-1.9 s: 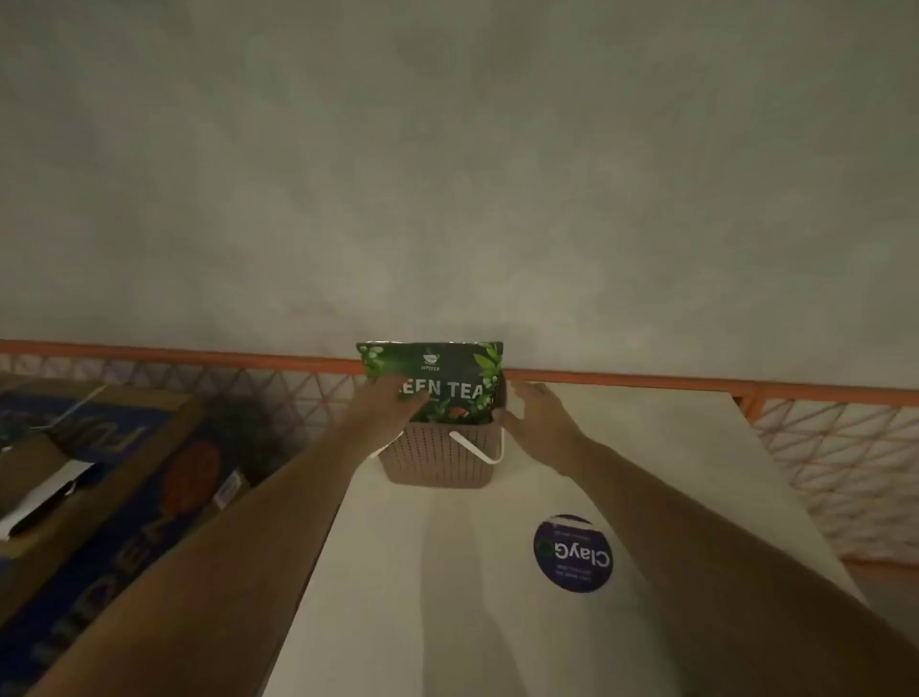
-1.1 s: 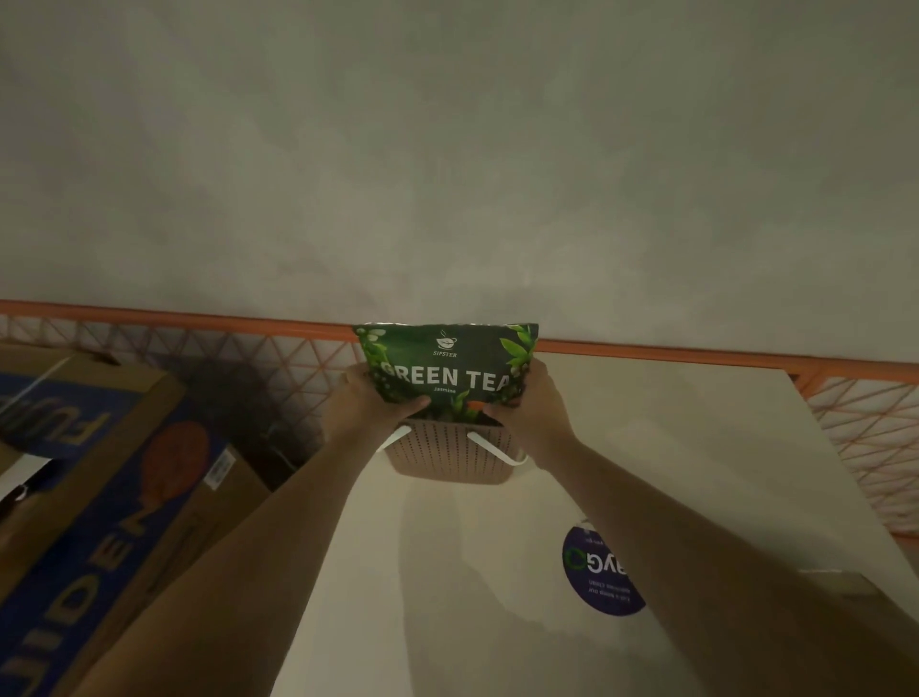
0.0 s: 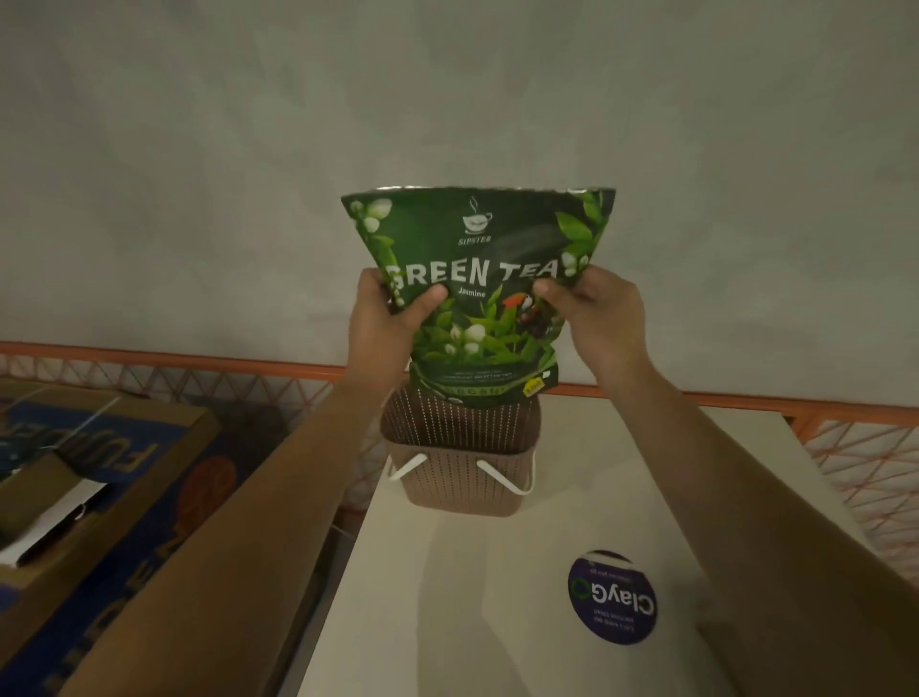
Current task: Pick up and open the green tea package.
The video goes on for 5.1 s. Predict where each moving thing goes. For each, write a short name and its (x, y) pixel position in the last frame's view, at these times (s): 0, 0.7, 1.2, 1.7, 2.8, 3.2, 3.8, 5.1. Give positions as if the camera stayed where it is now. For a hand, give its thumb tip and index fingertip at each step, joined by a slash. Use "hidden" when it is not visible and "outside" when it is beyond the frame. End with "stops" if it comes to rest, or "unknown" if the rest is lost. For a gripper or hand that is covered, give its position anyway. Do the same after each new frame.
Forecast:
green tea pouch: (480, 293) (564, 584) (587, 675) outside outside outside outside outside
left hand: (440, 295)/(404, 278) (526, 567)/(473, 506) (536, 631)/(501, 588) (621, 657)/(606, 677) outside outside outside outside
right hand: (539, 283)/(545, 282) (639, 564)/(641, 581) (677, 689)/outside outside outside outside outside outside

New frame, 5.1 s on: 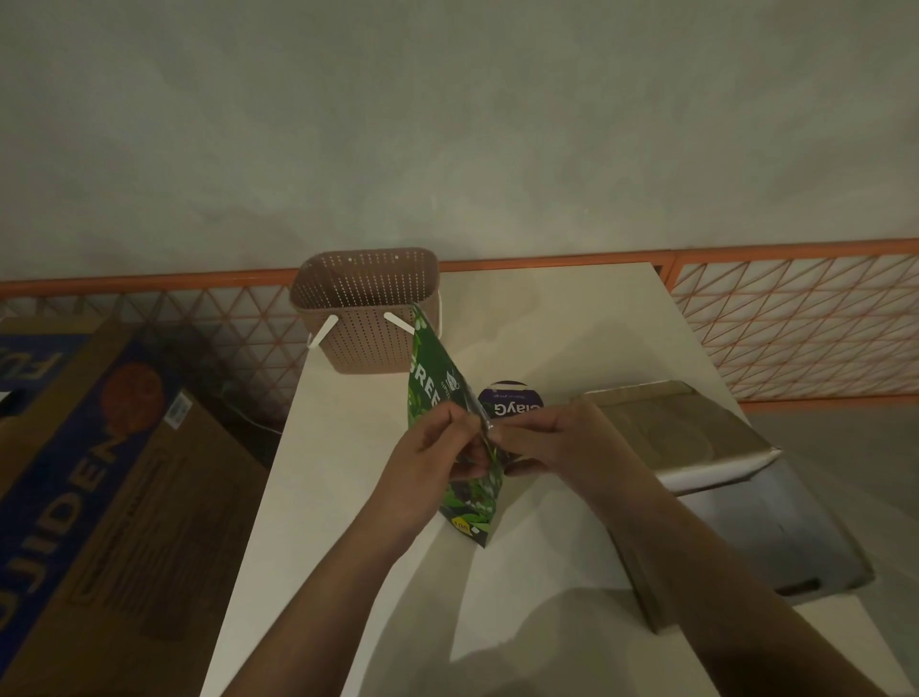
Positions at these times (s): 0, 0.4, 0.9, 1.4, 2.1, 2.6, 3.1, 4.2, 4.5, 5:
green tea pouch: (457, 424) (456, 427) (460, 430) (459, 433) (465, 444) (471, 445) (469, 448) (471, 436) (468, 424) (470, 419)
left hand: (470, 420)/(476, 443) (465, 428)/(474, 451) (459, 396)/(478, 420) (459, 413)/(484, 428) (454, 388)/(463, 414) (456, 395)/(480, 405) (454, 363)/(458, 386) (436, 329)/(446, 351) (409, 322)/(420, 335) (420, 356)/(411, 342)
right hand: (491, 435)/(481, 426) (490, 438)/(478, 432) (487, 432)/(473, 429) (487, 424)/(471, 425) (476, 412)/(468, 410) (490, 413)/(477, 416) (475, 386)/(466, 381) (499, 358)/(501, 365) (525, 349)/(528, 353) (527, 375)/(533, 342)

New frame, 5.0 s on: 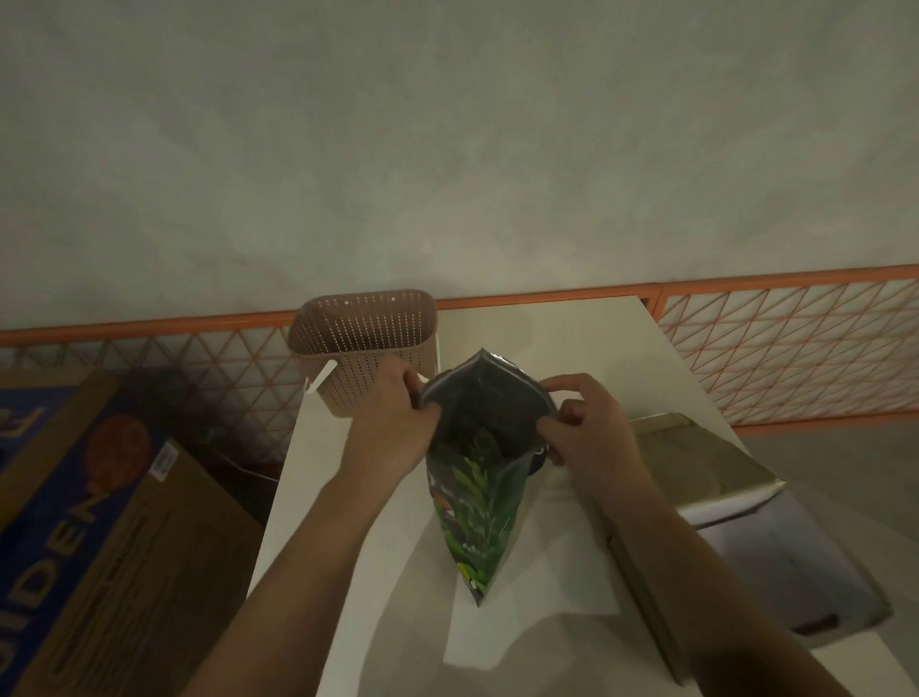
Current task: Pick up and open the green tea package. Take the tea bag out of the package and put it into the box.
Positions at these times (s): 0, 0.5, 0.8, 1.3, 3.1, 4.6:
green tea pouch: (482, 467) (501, 467) (522, 464) (550, 453) (571, 475) (659, 536)
left hand: (429, 403)/(421, 391) (457, 441)/(440, 394) (483, 434)/(482, 385) (510, 355)/(498, 370) (521, 429)/(507, 442) (616, 488)/(606, 498)
right hand: (537, 420)/(541, 386) (565, 440)/(567, 403) (580, 443)/(582, 421) (609, 425)/(624, 445) (538, 469)/(528, 465) (679, 545)/(670, 529)

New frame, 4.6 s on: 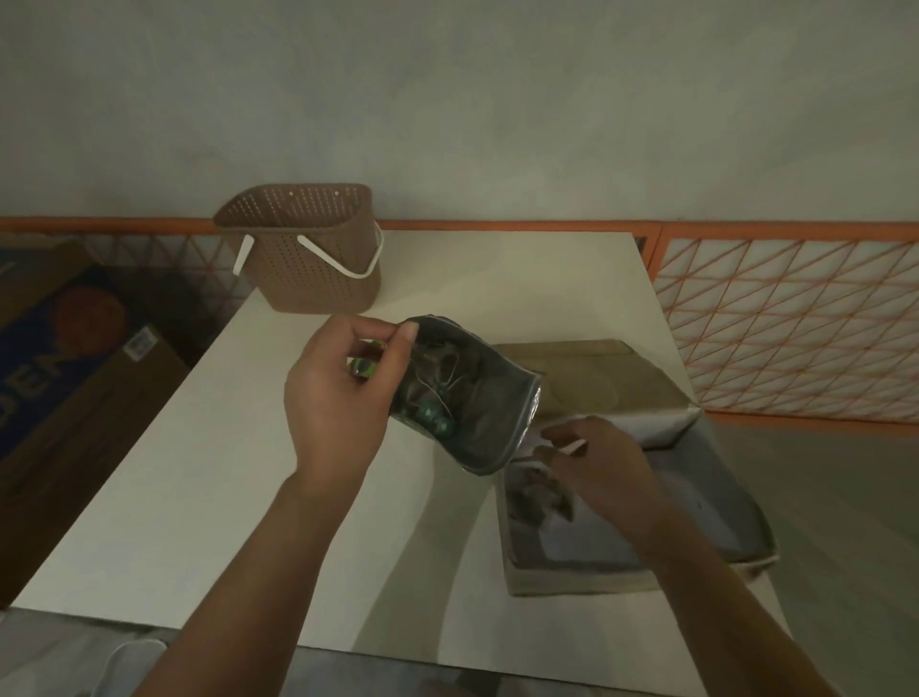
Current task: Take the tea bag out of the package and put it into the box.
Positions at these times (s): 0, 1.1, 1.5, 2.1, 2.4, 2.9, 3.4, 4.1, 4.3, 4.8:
green tea pouch: (454, 392) (430, 461) (439, 457) (456, 463) (452, 458) (464, 467) (433, 474) (423, 457) (424, 454) (424, 440)
pyramid tea bag: (546, 489) (533, 532) (533, 532) (533, 532) hidden hidden hidden hidden hidden hidden
pyramid tea bag: hidden hidden (435, 438) (559, 462) (547, 508) (551, 521) hidden hidden hidden hidden
left hand: (405, 326)/(397, 339) (389, 395)/(379, 400) (398, 380)/(390, 395) (408, 380)/(399, 400) (406, 378)/(397, 399) (421, 385)/(411, 403) (414, 397)/(405, 407) (387, 375)/(379, 390) (388, 374)/(380, 391) (386, 360)/(379, 380)
right hand: (534, 444)/(537, 431) (413, 426)/(411, 410) (439, 440)/(446, 429) (563, 450)/(567, 452) (525, 514)/(531, 490) (518, 530)/(514, 509) (437, 452)/(404, 446) (397, 394)/(387, 370) (404, 393)/(405, 383) (459, 398)/(455, 403)

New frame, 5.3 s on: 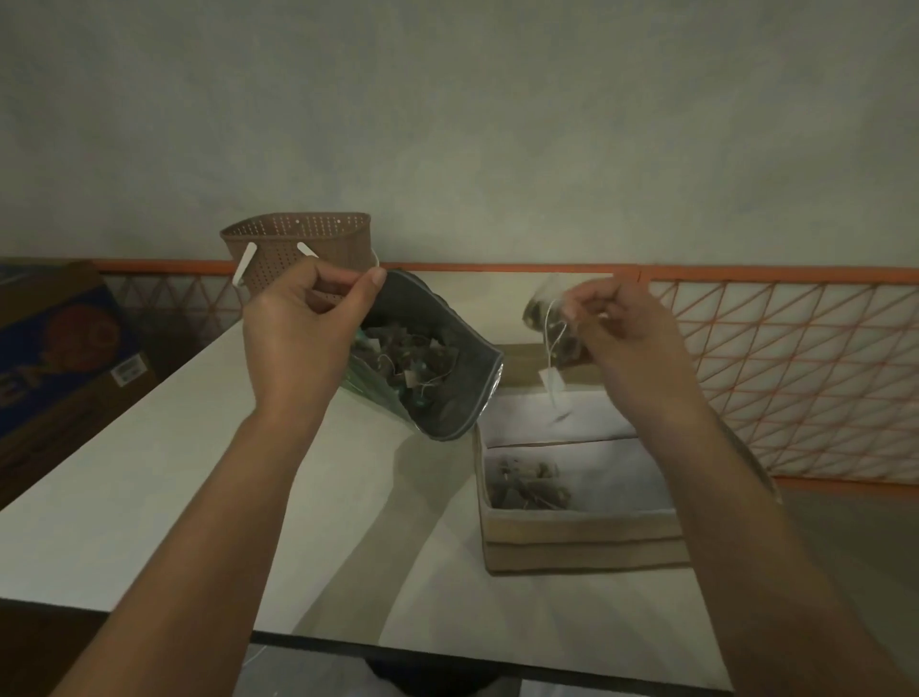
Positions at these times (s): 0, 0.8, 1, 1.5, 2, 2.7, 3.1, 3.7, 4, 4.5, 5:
green tea pouch: (421, 355) (422, 362) (420, 363) (411, 364) (414, 358) (433, 359) (436, 361) (432, 361) (422, 361) (379, 352) (373, 361)
pyramid tea bag: (554, 320) (523, 471) (527, 469) hidden hidden hidden hidden hidden hidden hidden hidden
tangled pair of tea bags: hidden hidden hidden hidden hidden (538, 278) (531, 393) (514, 455) (514, 444) hidden hidden
left hand: (378, 262)/(367, 278) (382, 269)/(372, 285) (381, 272)/(370, 286) (394, 276)/(384, 292) (390, 277)/(379, 288) (400, 271)/(391, 287) (399, 273)/(390, 290) (396, 274)/(386, 288) (390, 272)/(380, 289) (348, 366)/(331, 293) (272, 344)/(335, 354)
right hand: (564, 304)/(566, 300) (507, 479)/(510, 479) (515, 376)/(512, 380) (423, 388)/(422, 393) (430, 373)/(425, 376) (557, 232)/(551, 224) (554, 389)/(549, 380) (526, 436)/(512, 445) (441, 319)/(447, 297) (414, 254)/(412, 254) (389, 261)/(389, 257)

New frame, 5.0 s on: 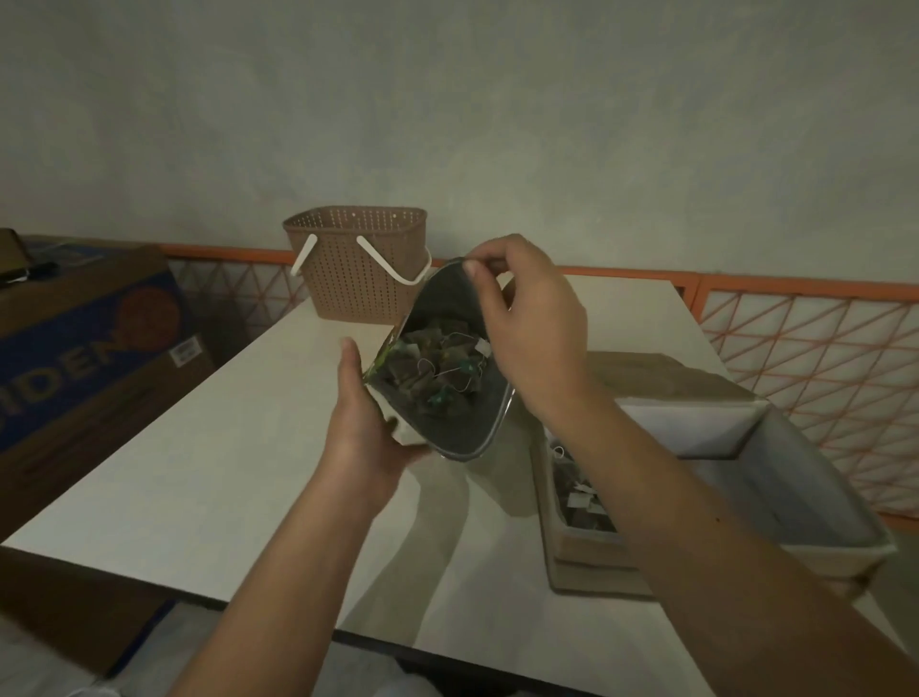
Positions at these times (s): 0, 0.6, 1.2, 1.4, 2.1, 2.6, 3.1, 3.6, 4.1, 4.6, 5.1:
green tea pouch: (445, 362) (439, 339) (456, 360) (454, 357) (462, 367) (459, 361) (474, 356) (490, 353) (485, 356) (482, 354) (490, 354)
pyramid tea bag: hidden hidden (476, 398) (476, 398) (476, 398) (467, 399) (602, 316) (594, 454) hidden hidden hidden
pyramid tea bag: hidden hidden hidden hidden hidden hidden hidden hidden hidden (529, 369) (619, 426)
left hand: (346, 339)/(400, 351) (393, 323)/(446, 313) (415, 339)/(461, 327) (414, 334)/(462, 325) (382, 364)/(468, 352) (392, 347)/(478, 343) (399, 350)/(469, 345) (412, 346)/(491, 342) (409, 348)/(492, 344) (406, 348)/(492, 341) (408, 348)/(484, 340)
right hand: (474, 261)/(472, 256) (477, 254)/(461, 232) (481, 265)/(463, 252) (490, 261)/(473, 246) (489, 274)/(479, 257) (456, 418)/(470, 379) (574, 320)/(578, 315) (581, 449)/(587, 432) (511, 374)/(529, 365) (543, 334)/(545, 338) (621, 379)/(615, 384)

